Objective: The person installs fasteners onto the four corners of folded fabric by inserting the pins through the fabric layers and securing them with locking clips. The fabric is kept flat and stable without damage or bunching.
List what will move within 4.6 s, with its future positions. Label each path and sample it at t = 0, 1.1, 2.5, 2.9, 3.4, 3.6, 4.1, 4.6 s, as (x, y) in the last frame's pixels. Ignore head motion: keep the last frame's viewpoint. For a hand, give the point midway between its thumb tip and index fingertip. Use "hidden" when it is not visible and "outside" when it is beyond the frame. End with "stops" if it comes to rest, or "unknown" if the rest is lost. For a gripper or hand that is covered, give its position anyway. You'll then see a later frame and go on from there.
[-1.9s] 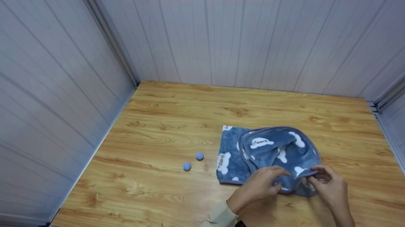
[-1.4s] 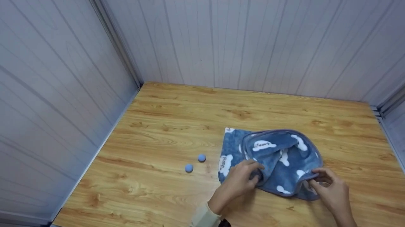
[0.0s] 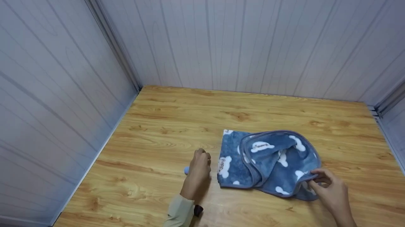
round blue locking clip: hidden (225, 157) (275, 165) (281, 166) (289, 170) (291, 171) (295, 172) hidden
left hand: (205, 162) (226, 156) (275, 164) (281, 166) (290, 170) (292, 170) (294, 172) (298, 177)

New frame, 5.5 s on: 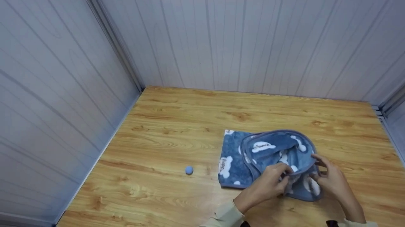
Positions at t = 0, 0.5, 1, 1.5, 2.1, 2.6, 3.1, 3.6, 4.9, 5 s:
left hand: (289, 174) (270, 159) (252, 145) (245, 146) (252, 147) (275, 162) (292, 179) (296, 190) (302, 207) (302, 208)
right hand: (310, 164) (297, 148) (280, 141) (274, 145) (283, 147) (297, 153) (313, 164) (327, 175) outside outside

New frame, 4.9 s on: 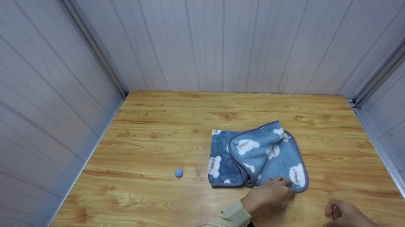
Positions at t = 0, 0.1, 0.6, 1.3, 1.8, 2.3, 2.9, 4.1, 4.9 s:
blue fleece cloth with white cloud print: (258, 157) (258, 157) (258, 156) (258, 156) (257, 156) (256, 156) (254, 154) (251, 154) (249, 153)
fastener pin with blue head: hidden hidden (333, 216) (330, 215) hidden hidden hidden (316, 183) (298, 168)
left hand: (290, 199) (290, 200) (290, 197) (296, 189) (296, 181) (294, 174) (289, 173) (280, 162) (279, 160)
right hand: (325, 218) (327, 220) (327, 217) (325, 215) (322, 211) (322, 208) (317, 203) (309, 181) (296, 166)

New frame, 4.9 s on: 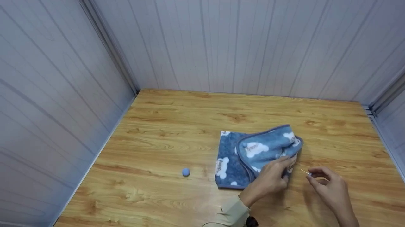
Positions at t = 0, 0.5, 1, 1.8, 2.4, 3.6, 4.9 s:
fastener pin with blue head: (308, 174) (301, 170) (297, 168) hidden hidden hidden hidden
left hand: (289, 164) (288, 163) (290, 163) (295, 170) (290, 174) (258, 166) (230, 164)
right hand: (306, 172) (298, 168) (295, 167) (295, 161) (295, 165) stops

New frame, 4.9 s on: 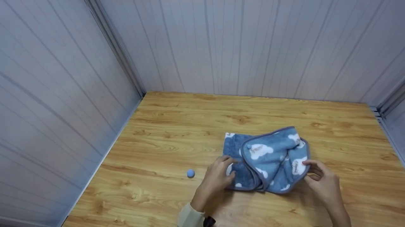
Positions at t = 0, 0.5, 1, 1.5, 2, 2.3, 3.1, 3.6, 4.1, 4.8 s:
round blue locking clip: (190, 173) (190, 173) (190, 173) (190, 173) (193, 173) (195, 171) (208, 164) (226, 163) (241, 162) (262, 163)
left hand: (234, 166) (216, 164) (206, 163) (194, 169) (192, 172) (195, 169) (209, 163) (226, 163) (241, 161) (262, 162)

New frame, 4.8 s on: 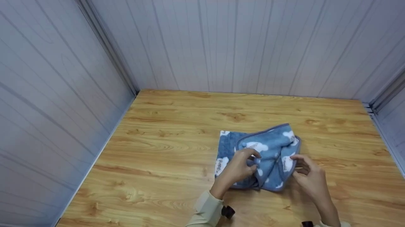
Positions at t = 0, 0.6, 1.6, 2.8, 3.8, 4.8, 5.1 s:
blue fleece cloth with white cloud print: (262, 156) (261, 156) (259, 154) (257, 155) (254, 155) (251, 156) (251, 156)
round blue locking clip: (256, 161) (268, 163) (275, 163) hidden hidden hidden hidden
left hand: (257, 160) (268, 161) (276, 163) (274, 171) (244, 147) (234, 146) (237, 149)
right hand: (289, 162) (286, 163) (285, 164) (282, 164) (272, 139) (246, 137) (245, 137)

